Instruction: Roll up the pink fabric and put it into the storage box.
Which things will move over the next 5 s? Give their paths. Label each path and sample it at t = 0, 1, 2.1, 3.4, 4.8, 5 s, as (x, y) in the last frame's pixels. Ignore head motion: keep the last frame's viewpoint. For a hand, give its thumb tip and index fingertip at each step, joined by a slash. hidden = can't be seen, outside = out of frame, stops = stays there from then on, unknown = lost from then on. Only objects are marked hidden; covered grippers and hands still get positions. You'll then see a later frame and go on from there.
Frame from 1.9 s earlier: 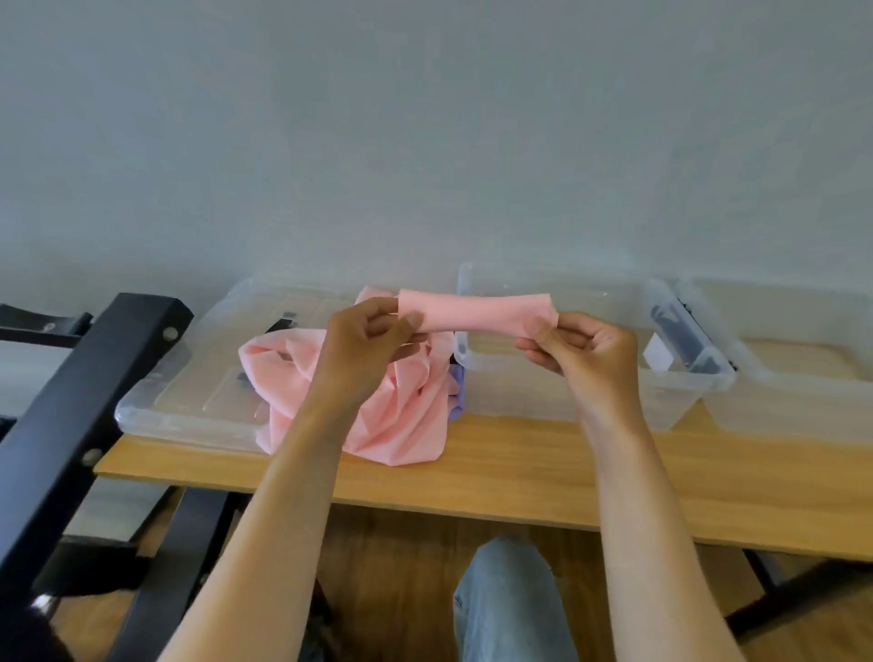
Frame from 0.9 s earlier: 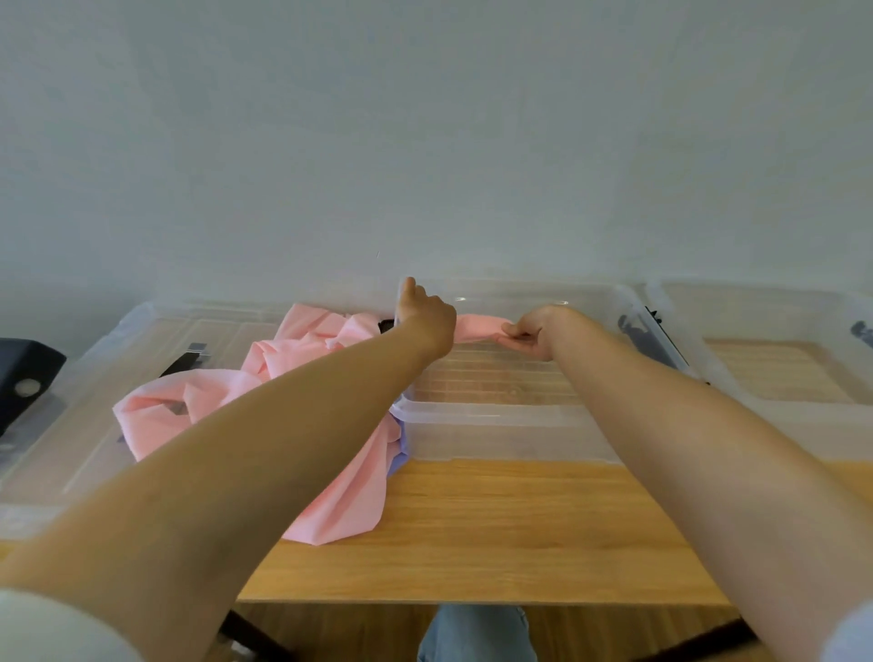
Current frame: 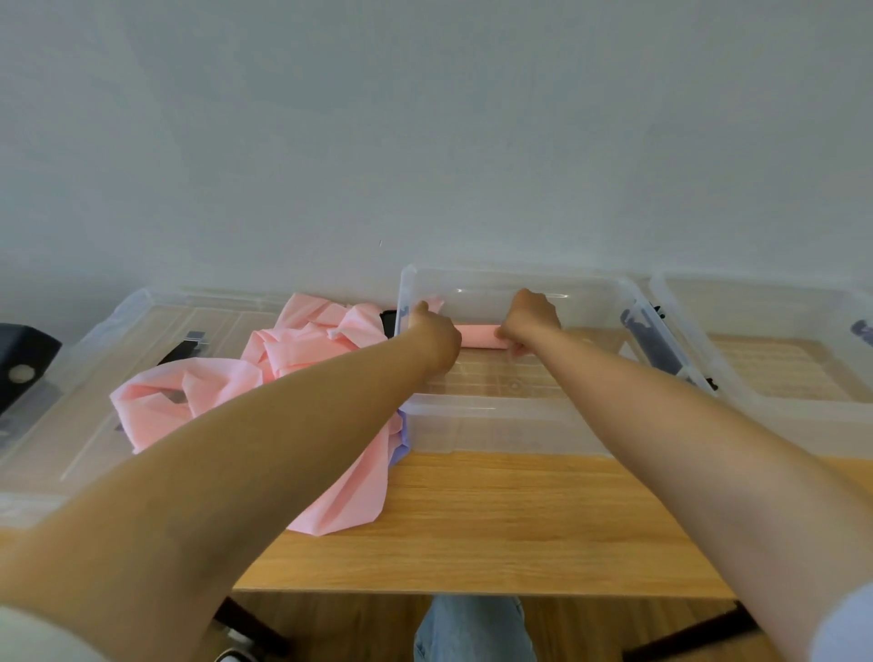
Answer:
long pink fabric strip: (273, 362) (300, 403) (253, 390) (242, 354) (256, 316) (237, 312)
left hand: (433, 348)/(429, 350) (292, 414)/(276, 398) (189, 322)/(184, 322) (188, 337)/(224, 366) (125, 185)/(119, 234) (56, 128)/(2, 138)
right hand: (506, 333)/(511, 330) (308, 391)/(312, 363) (192, 389)/(260, 360) (217, 259)/(227, 341) (147, 441)/(182, 421) (222, 464)/(251, 424)

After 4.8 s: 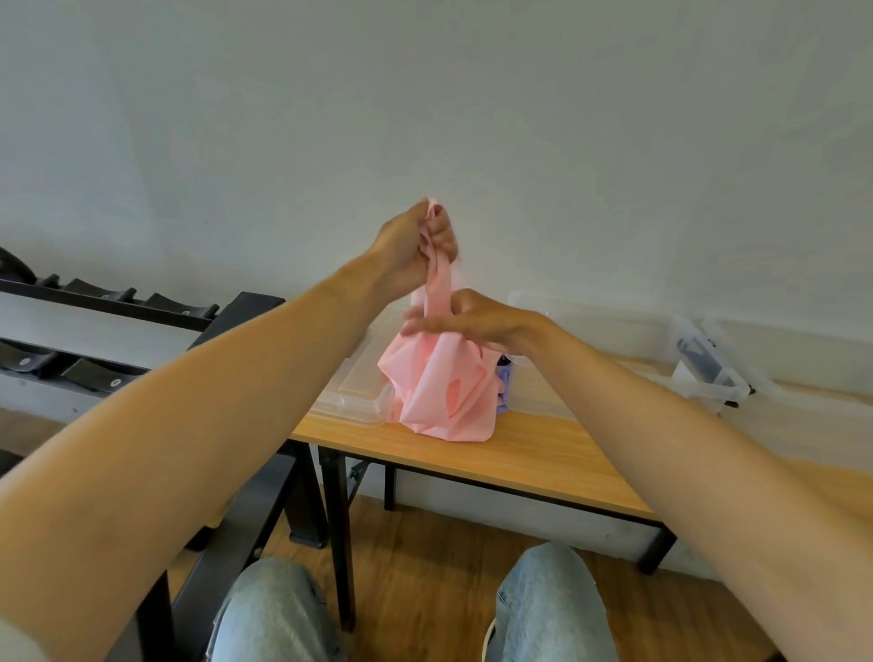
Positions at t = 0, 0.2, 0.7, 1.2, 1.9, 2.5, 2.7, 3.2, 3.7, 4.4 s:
long pink fabric strip: (434, 293) (420, 292) (431, 274) (451, 365) (439, 392) (444, 402) (445, 426) (433, 453) (431, 461) (424, 467)
left hand: (427, 206)/(436, 220) (408, 183)/(410, 183) (384, 166)/(416, 185) (478, 309)/(468, 303) (439, 342)/(451, 343) (425, 407)/(407, 358) (429, 446)/(419, 402) (383, 458)/(390, 457) (385, 475)/(390, 469) (397, 514)/(395, 488)
right hand: (411, 319)/(409, 327) (423, 355)/(430, 346) (434, 261)/(427, 290) (468, 256)/(445, 280) (452, 340)/(457, 338) (509, 362)/(505, 368) (501, 392)/(512, 369) (477, 516)/(471, 474) (494, 495)/(484, 497) (501, 505)/(494, 478)

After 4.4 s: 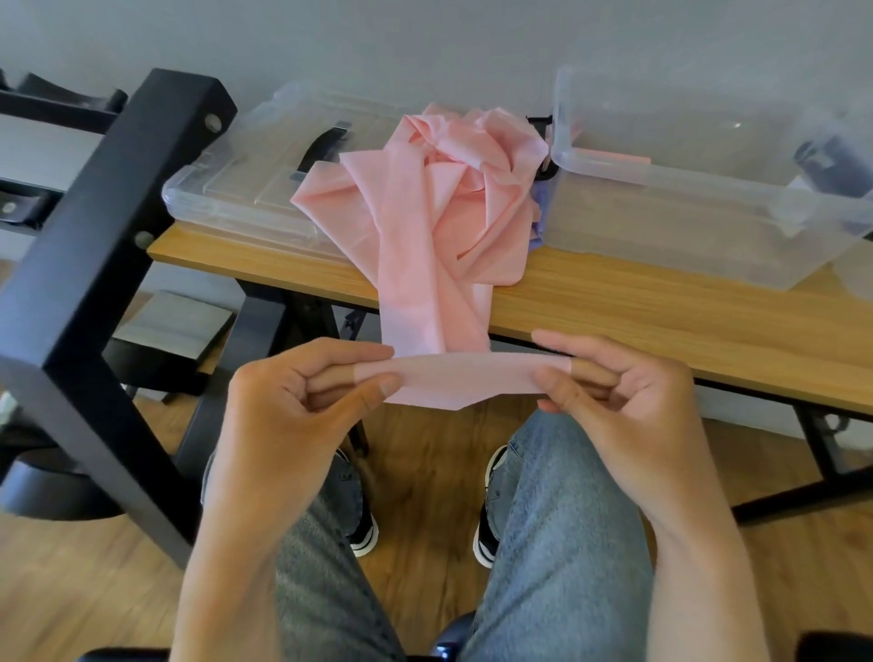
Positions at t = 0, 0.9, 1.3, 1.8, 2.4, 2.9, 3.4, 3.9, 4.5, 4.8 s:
left hand: (390, 386)/(387, 351) (390, 384)/(383, 342) (387, 384)/(388, 362) (387, 387)/(381, 360) (392, 393)/(389, 365) (384, 395)/(387, 358) (383, 385)/(382, 368) (389, 401)/(390, 374) (391, 394)/(379, 352) (392, 407)/(395, 377)
right hand: (545, 376)/(536, 337) (544, 370)/(550, 324) (544, 368)/(541, 364) (555, 369)/(560, 357) (553, 372)/(550, 367) (550, 376)/(550, 339) (564, 371)/(560, 360) (549, 377)/(549, 369) (553, 371)/(558, 341) (551, 377)/(548, 364)

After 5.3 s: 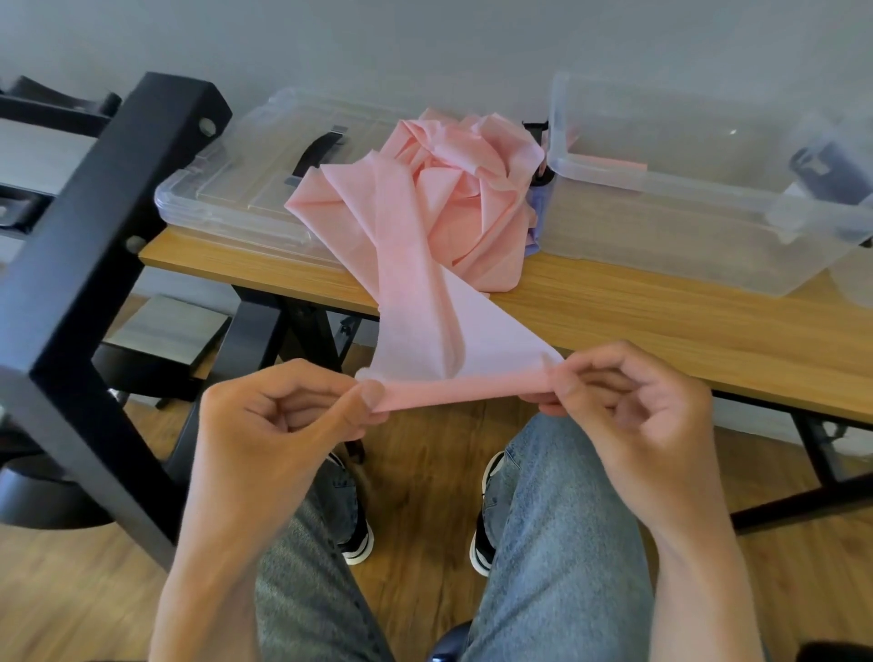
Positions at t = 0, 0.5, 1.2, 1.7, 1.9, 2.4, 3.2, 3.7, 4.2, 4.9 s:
long pink fabric strip: (434, 330) (423, 343) (420, 349) (420, 345) (419, 344) (416, 350) (410, 373) (434, 420) (435, 416) (444, 414)
left hand: (373, 404)/(369, 391) (367, 437)/(368, 407) (344, 446)/(331, 382) (355, 435)/(355, 398) (336, 423)/(333, 391) (354, 435)/(355, 404) (362, 459)/(370, 436) (339, 427)/(339, 399) (361, 443)/(360, 410) (355, 439)/(349, 375)
right hand: (559, 380)/(555, 377) (543, 404)/(538, 390) (551, 406)/(555, 348) (541, 399)/(545, 387) (547, 399)/(549, 383) (542, 396)/(537, 380) (539, 404)/(529, 386) (559, 392)/(550, 393) (543, 408)/(528, 389) (556, 411)/(562, 354)

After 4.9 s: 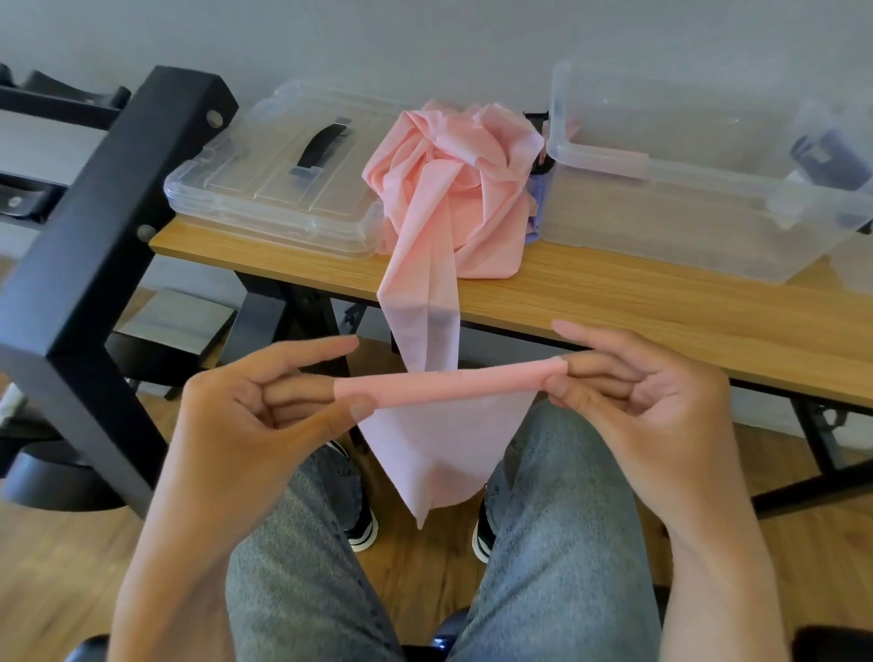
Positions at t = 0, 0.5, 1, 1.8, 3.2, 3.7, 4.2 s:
long pink fabric strip: (442, 389) (440, 380) (440, 385) (437, 391) (435, 385) (434, 373) (430, 385)
left hand: (357, 412)/(352, 351) (362, 398)/(361, 368) (362, 410)/(361, 372) (363, 416)/(365, 373) (353, 400)/(348, 342) (354, 388)/(358, 355) (357, 401)/(359, 369)
right hand: (550, 386)/(556, 331) (538, 380)/(537, 370) (534, 383)/(526, 355) (537, 390)/(532, 356) (536, 384)/(537, 334) (522, 385)/(525, 366) (519, 395)/(509, 375)

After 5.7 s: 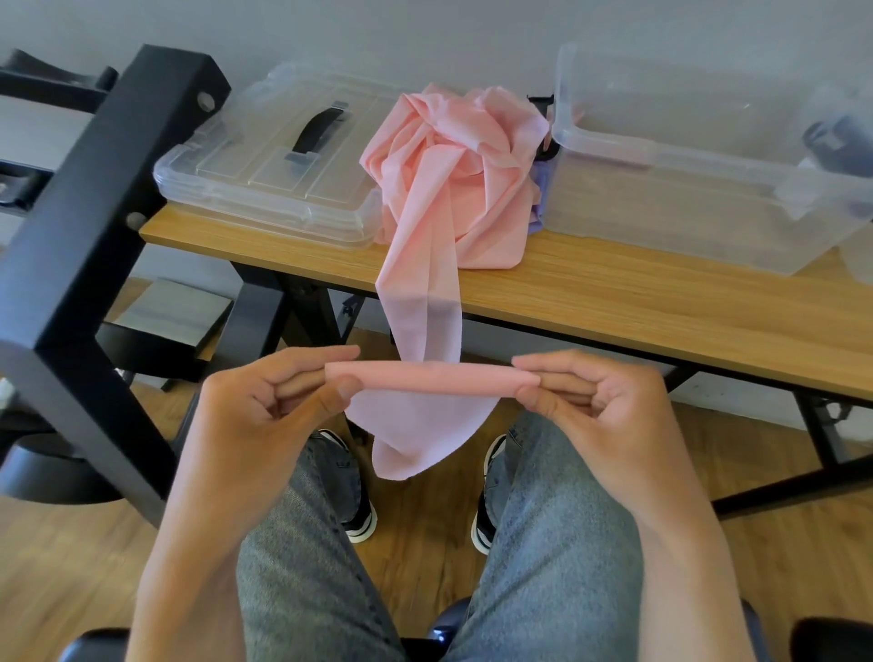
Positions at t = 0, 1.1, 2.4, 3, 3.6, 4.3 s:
left hand: (347, 393)/(353, 351) (344, 377)/(348, 350) (351, 399)/(359, 370) (351, 390)/(354, 344) (356, 397)/(359, 359) (356, 380)/(355, 355)
right hand: (519, 396)/(514, 355) (517, 384)/(518, 364) (516, 388)/(509, 367) (518, 394)/(520, 341) (536, 373)/(533, 338) (534, 382)/(532, 357)

